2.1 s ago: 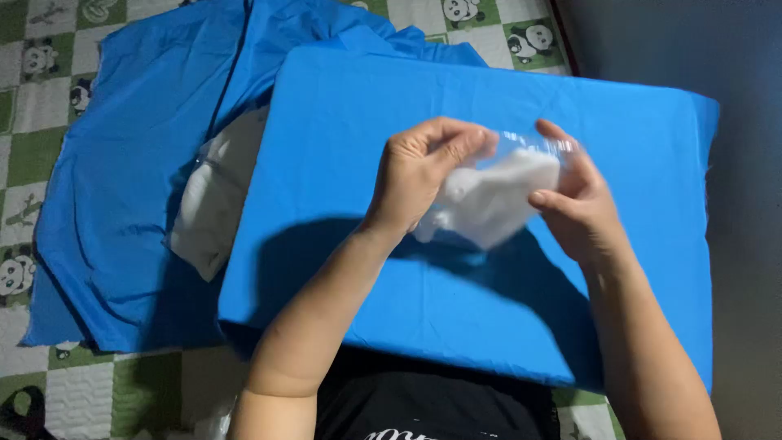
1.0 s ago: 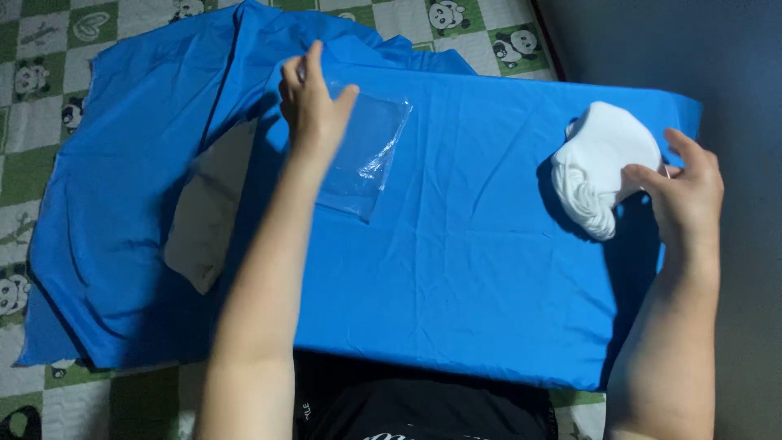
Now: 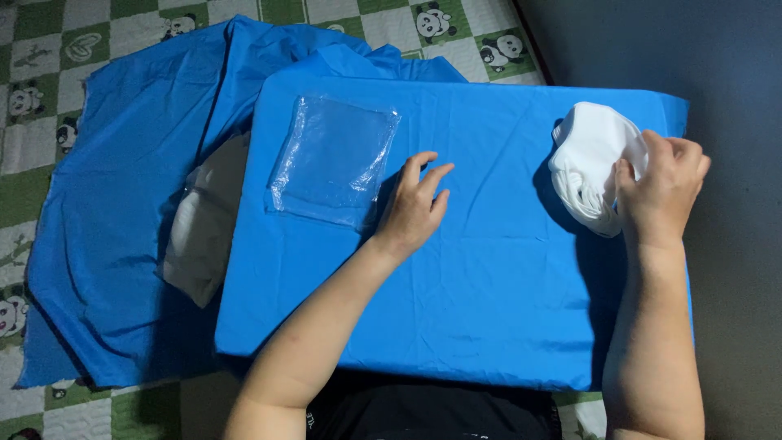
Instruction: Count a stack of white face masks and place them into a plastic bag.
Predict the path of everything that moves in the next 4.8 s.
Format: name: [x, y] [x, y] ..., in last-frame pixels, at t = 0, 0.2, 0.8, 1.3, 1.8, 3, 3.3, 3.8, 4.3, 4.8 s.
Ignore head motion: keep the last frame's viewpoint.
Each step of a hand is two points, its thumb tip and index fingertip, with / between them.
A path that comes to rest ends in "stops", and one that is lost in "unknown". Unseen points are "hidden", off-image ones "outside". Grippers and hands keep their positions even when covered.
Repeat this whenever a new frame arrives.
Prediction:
white face mask: [601, 147] [598, 145] [492, 176] [490, 170] [485, 178] [488, 181] [488, 181] hidden hidden hidden
white face mask: hidden hidden [602, 155] [602, 155] [602, 155] [596, 152] [588, 143] [496, 167] [483, 177] [480, 177]
left hand: [445, 193]/[450, 167] [443, 189]/[444, 168] [432, 180]/[425, 143] [428, 185]/[430, 147] [427, 191]/[434, 170] [434, 186]/[429, 169] [443, 180]/[437, 159] [437, 182]/[437, 152] [428, 195]/[434, 175] [428, 198]/[431, 177]
right hand: [628, 160]/[647, 133] [635, 149]/[641, 147] [522, 189]/[526, 148] [524, 185]/[516, 164] [518, 203]/[509, 182] [610, 175]/[644, 141] [629, 154]/[636, 149] [530, 183]/[538, 153] [515, 189]/[514, 161] [512, 190]/[508, 167]

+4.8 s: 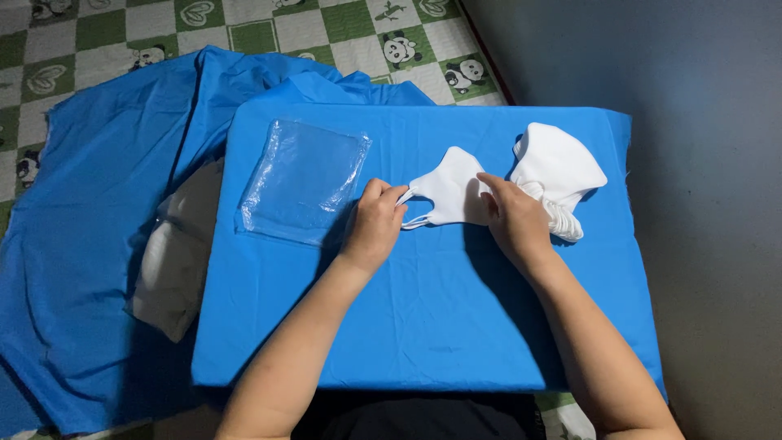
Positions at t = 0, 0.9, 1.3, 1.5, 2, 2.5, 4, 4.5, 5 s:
white face mask: [562, 159] [562, 159] [562, 159] [562, 159] [562, 159] [562, 159] [554, 155] [557, 152] [544, 150]
left hand: [405, 209]/[406, 190] [407, 209]/[404, 187] [406, 210]/[404, 187] [406, 209]/[403, 187] [406, 210]/[403, 186] [406, 210]/[403, 185] [405, 210]/[402, 183] [405, 211]/[402, 184] [433, 200]/[415, 167]
right hand: [483, 197]/[478, 175] [582, 171]/[611, 145] [572, 178]/[595, 159] [571, 179]/[596, 158] [572, 177]/[596, 155] [571, 176]/[594, 153] [574, 174]/[587, 169] [576, 174]/[601, 139] [587, 162]/[590, 152]

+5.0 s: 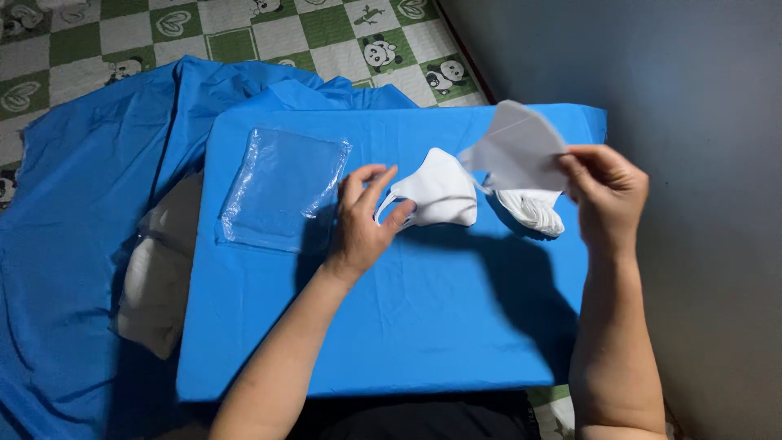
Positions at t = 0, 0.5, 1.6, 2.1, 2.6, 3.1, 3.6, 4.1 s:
white face mask: [519, 149] [443, 171] [438, 190] [440, 192] [440, 192] [440, 192] [440, 192] hidden
white face mask: hidden [539, 154] [539, 154] [539, 154] [539, 154] [537, 152] [525, 145] [450, 162]
left hand: [414, 203]/[396, 171] [395, 198]/[390, 167] [389, 214]/[389, 193] [396, 212]/[388, 190] [394, 210]/[387, 190] [394, 211]/[387, 189] [400, 202]/[387, 176] [401, 201]/[393, 165]
right hand: [564, 159]/[566, 149] [475, 187]/[482, 150] [471, 201]/[464, 180] [560, 174]/[591, 144] [554, 177]/[575, 154] [561, 169]/[575, 151] [567, 163]/[572, 152] [483, 188]/[493, 144]

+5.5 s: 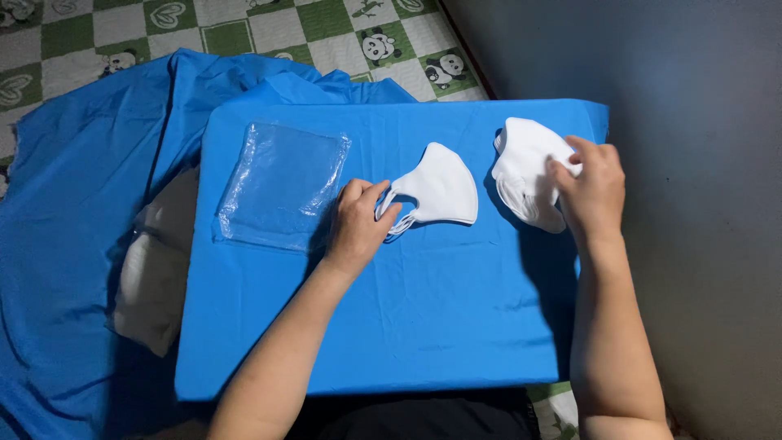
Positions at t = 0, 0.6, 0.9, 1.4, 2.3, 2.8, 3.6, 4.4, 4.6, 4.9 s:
white face mask: [536, 150] [536, 150] [536, 150] [535, 148] [469, 177] [447, 175] [438, 184] stops
left hand: [402, 207]/[388, 184] [394, 209]/[390, 186] [393, 209]/[390, 188] [392, 207]/[390, 187] [434, 227]/[407, 156] [393, 197]/[392, 169] [390, 210]/[390, 188] [396, 202]/[387, 180] stops
right hand: [550, 169]/[567, 141] [553, 174]/[575, 150] [555, 173]/[573, 155] [551, 173]/[575, 150] [508, 181]/[507, 172] [485, 195]/[479, 154] [471, 201]/[460, 181] [547, 172]/[566, 155] stops

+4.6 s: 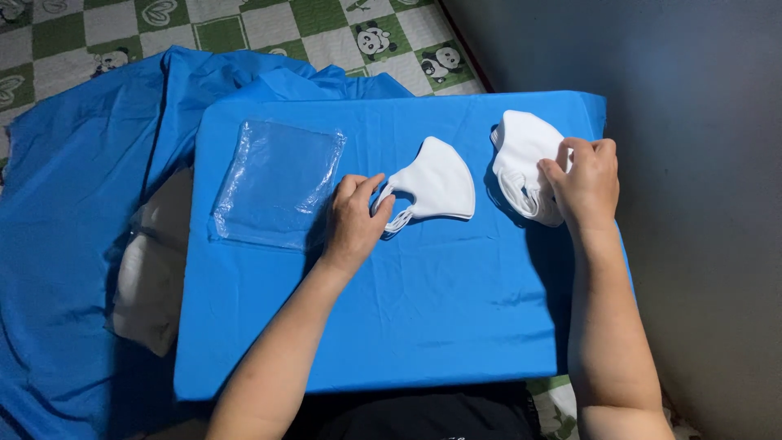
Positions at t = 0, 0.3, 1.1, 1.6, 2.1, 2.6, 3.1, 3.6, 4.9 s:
white face mask: [533, 143] [533, 143] [531, 145] [481, 174] [455, 168] [445, 175] [439, 179] stops
left hand: [391, 199]/[383, 177] [390, 198]/[383, 177] [391, 202]/[382, 177] [437, 231]/[410, 159] [394, 192]/[395, 169] [389, 197]/[389, 172] [384, 202]/[388, 180] [390, 208]/[385, 182] [389, 202]/[385, 181]
right hand: [545, 164]/[566, 148] [543, 164]/[563, 151] [545, 160]/[557, 160] [496, 176]/[513, 174] [477, 187]/[483, 168] [478, 181]/[470, 162] [472, 179]/[462, 166] [466, 185]/[456, 174] [548, 161]/[568, 143]

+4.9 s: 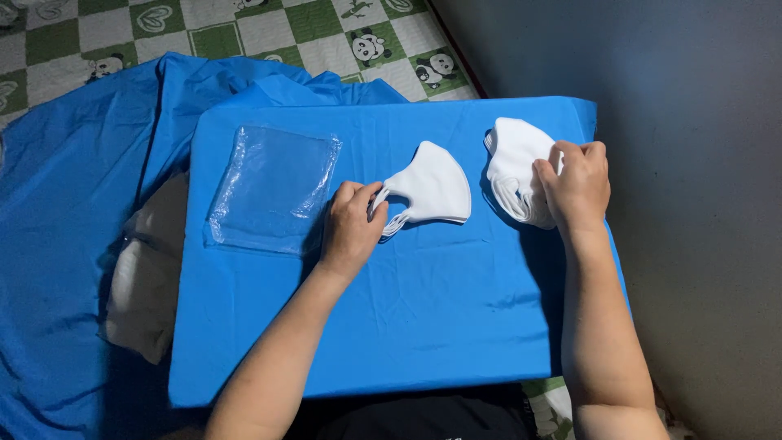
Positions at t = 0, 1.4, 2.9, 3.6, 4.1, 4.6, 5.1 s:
white face mask: [523, 149] [533, 148] [432, 182] stops
right hand: [541, 164]/[560, 147] [559, 156]/[549, 138] [464, 194]/[452, 172] [464, 197]/[453, 178] [548, 165]/[565, 144] [546, 167]/[561, 157] [542, 169]/[559, 154]

